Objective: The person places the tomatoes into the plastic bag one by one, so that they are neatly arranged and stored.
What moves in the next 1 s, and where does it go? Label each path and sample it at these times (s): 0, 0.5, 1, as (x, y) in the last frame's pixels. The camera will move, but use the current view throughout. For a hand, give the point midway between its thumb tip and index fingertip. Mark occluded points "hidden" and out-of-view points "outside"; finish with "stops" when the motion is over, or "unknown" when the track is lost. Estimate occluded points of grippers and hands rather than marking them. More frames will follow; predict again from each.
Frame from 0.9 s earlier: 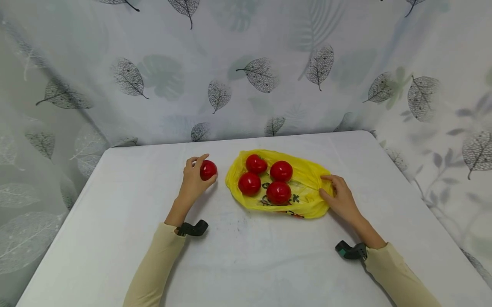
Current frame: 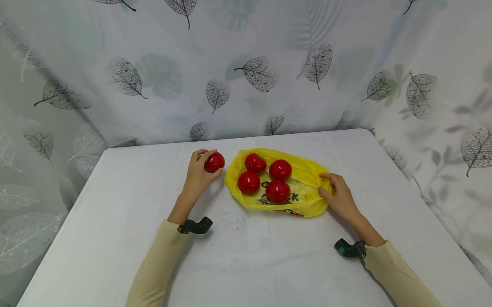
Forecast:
red tomato: (214, 162) (241, 158) (275, 167)
left hand: (221, 161) (250, 158) (283, 166)

